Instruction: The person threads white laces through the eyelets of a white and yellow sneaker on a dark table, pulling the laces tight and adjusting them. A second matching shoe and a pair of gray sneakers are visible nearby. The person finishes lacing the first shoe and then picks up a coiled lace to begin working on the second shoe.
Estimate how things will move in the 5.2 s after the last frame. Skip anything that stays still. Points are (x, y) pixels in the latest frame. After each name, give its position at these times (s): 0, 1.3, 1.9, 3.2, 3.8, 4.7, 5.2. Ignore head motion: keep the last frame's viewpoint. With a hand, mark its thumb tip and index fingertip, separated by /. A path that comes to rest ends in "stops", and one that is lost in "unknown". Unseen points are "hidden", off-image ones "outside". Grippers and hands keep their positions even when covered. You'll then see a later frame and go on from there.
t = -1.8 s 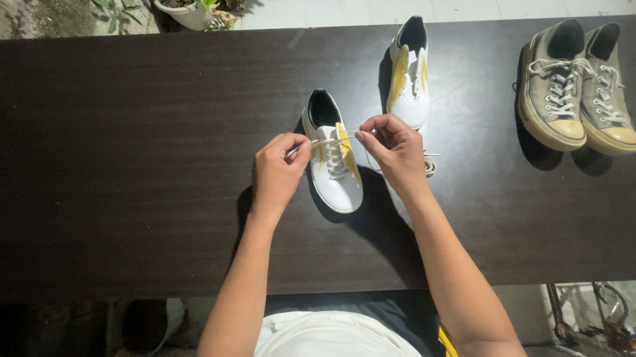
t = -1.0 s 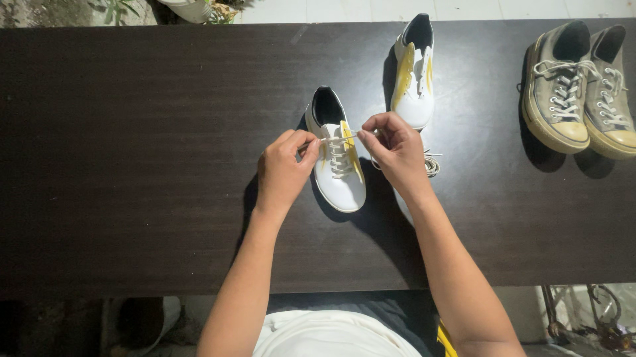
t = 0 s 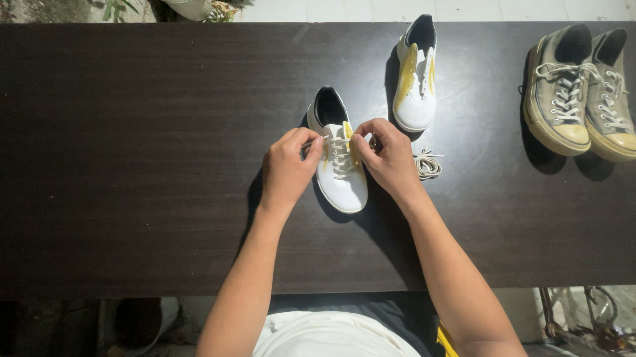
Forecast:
white shoelace: (339, 147) (343, 149) (342, 151) (346, 156) (347, 163) (340, 154) (340, 158)
left hand: (320, 138)/(316, 141) (335, 133)/(329, 140) (341, 134)/(337, 111) (340, 141)/(352, 132) (349, 149)/(351, 142) (308, 121)/(313, 122) (321, 135)/(325, 126)
right hand: (354, 137)/(360, 135) (356, 139)/(360, 139) (355, 139)/(360, 137) (359, 141)/(362, 144) (356, 150)/(364, 139) (359, 135)/(352, 127) (346, 139)/(348, 139)

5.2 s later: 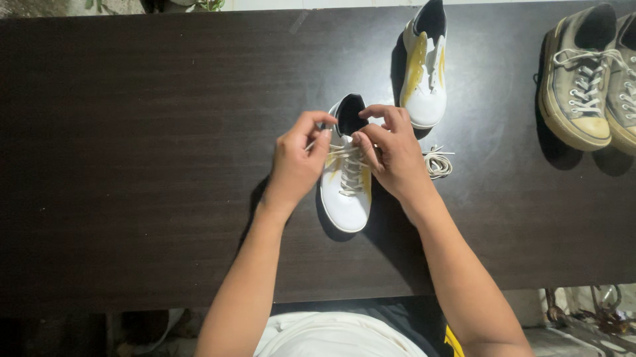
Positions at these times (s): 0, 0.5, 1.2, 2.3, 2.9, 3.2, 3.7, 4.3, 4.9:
left hand: (327, 135)/(331, 124) (340, 151)/(336, 143) (349, 151)/(342, 152) (280, 124)/(278, 111) (342, 143)/(341, 137) (342, 146)/(338, 141) (339, 146)/(336, 143) (331, 136)/(331, 132) (334, 137)/(333, 136)
right hand: (354, 138)/(356, 138) (360, 149)/(350, 142) (359, 141)/(355, 140) (424, 107)/(422, 104) (366, 140)/(363, 127) (367, 135)/(372, 127) (368, 137)/(373, 126) (392, 120)/(391, 123) (410, 124)/(407, 103)

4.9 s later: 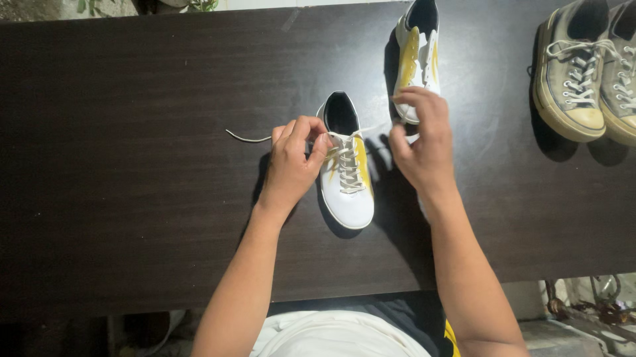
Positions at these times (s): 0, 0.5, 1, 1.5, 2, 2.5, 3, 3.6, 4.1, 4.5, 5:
left hand: (326, 136)/(325, 134) (326, 135)/(325, 134) (325, 134)/(325, 134) (325, 135)/(323, 132) (330, 142)/(327, 140) (327, 142)/(329, 131) (315, 131)/(321, 132) (316, 128)/(327, 127) (316, 125)/(325, 121) (325, 135)/(322, 136) (351, 152)/(350, 145)
right hand: (403, 122)/(399, 100) (363, 136)/(362, 129) (399, 115)/(399, 110) (388, 130)/(383, 103) (357, 135)/(352, 128) (365, 128)/(366, 123) (365, 130)/(364, 125) (364, 137)/(362, 127) (364, 132)/(362, 124) (364, 138)/(359, 123) (360, 143)/(359, 126)

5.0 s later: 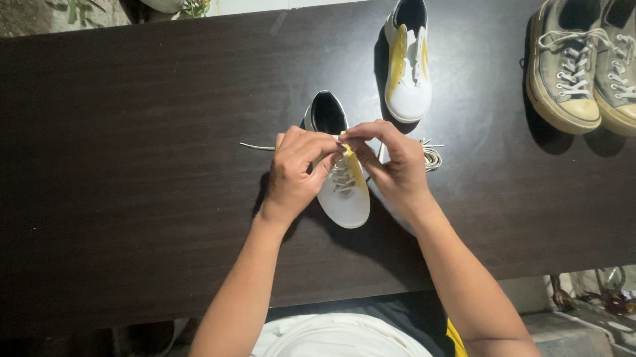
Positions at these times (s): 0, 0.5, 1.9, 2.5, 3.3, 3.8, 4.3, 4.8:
left hand: (342, 156)/(341, 149) (334, 149)/(335, 141) (342, 172)/(344, 163) (344, 172)/(340, 163) (347, 173)/(343, 159) (350, 167)/(347, 164) (339, 164)/(341, 158) (341, 158)/(340, 152)
right hand: (352, 146)/(349, 129) (347, 160)/(346, 129) (352, 162)/(354, 165) (361, 170)/(348, 160) (359, 168)/(349, 151) (362, 164)/(355, 158) (369, 168)/(351, 157) (371, 173)/(353, 161)

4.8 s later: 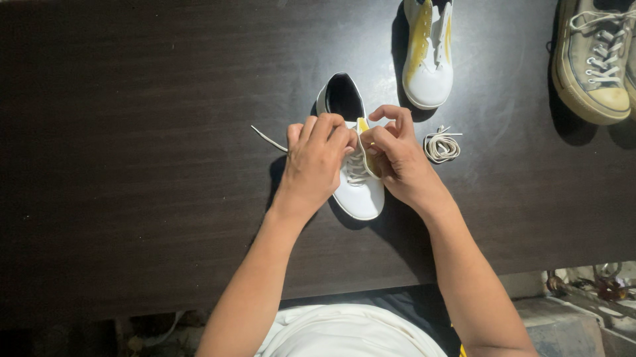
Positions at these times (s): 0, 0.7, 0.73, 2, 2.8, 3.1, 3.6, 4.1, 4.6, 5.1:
left hand: (353, 146)/(353, 140) (339, 142)/(343, 141) (335, 143)/(343, 140) (343, 138)/(346, 131) (341, 139)/(350, 130) (343, 138)/(352, 127) (342, 140)/(352, 127) (338, 134)/(342, 114) (320, 122)/(319, 115) (334, 133)/(337, 119)
right hand: (382, 162)/(365, 149) (376, 150)/(366, 132) (376, 149)/(365, 133) (367, 141)/(363, 128) (375, 134)/(368, 128) (367, 140)/(361, 129) (368, 136)/(366, 132) (355, 155)/(371, 148) (362, 142)/(372, 141) (374, 131)/(375, 133)

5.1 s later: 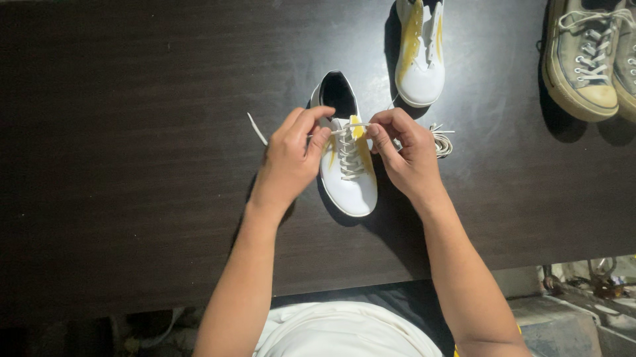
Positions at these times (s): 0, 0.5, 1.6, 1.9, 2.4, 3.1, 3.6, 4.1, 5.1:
left hand: (329, 130)/(332, 116) (348, 148)/(351, 143) (349, 145)/(353, 135) (350, 142)/(351, 133) (358, 153)/(348, 143) (340, 132)/(339, 124) (347, 137)/(351, 129) (343, 129)/(345, 122) (319, 120)/(321, 110)
right hand: (369, 127)/(370, 130) (372, 132)/(364, 132) (358, 146)/(350, 125) (356, 145)/(354, 120) (354, 146)/(359, 135) (351, 148)/(354, 139) (355, 148)/(348, 104) (395, 121)/(425, 78) (393, 116)/(387, 106)

